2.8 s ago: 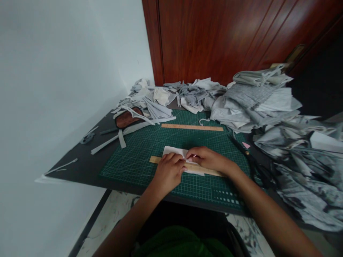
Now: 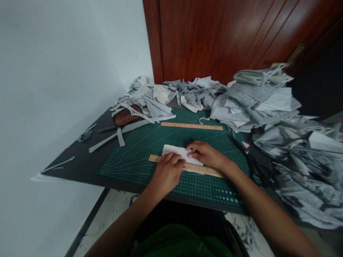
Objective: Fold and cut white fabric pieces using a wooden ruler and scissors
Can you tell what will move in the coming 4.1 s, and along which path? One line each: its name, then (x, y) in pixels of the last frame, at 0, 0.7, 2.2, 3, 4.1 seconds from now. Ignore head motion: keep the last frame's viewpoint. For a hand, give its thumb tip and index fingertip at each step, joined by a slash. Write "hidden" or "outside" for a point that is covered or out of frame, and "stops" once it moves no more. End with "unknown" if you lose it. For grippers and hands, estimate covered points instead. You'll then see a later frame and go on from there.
left hand: (184, 167)/(187, 164) (184, 168)/(187, 164) (184, 168)/(187, 164) (192, 170)/(192, 165) (221, 220)/(205, 170)

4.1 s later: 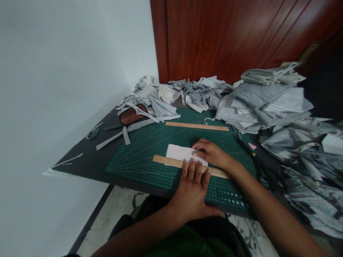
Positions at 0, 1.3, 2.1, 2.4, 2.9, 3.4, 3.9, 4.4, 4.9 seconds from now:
right hand: (194, 152)/(192, 153) (191, 156)/(187, 152) (191, 156)/(186, 152) (191, 155)/(186, 152) (191, 156)/(186, 152) (192, 155)/(187, 153) (197, 154)/(196, 155) (199, 160)/(198, 158) (200, 160)/(197, 157)

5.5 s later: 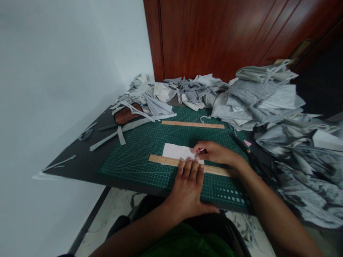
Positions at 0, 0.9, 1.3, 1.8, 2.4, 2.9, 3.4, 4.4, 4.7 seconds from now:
right hand: (196, 158)/(193, 156) (200, 162)/(193, 157) (201, 163)/(193, 156) (201, 163)/(193, 156) (201, 162)/(192, 156) (199, 163)/(192, 156) (197, 166)/(193, 157) stops

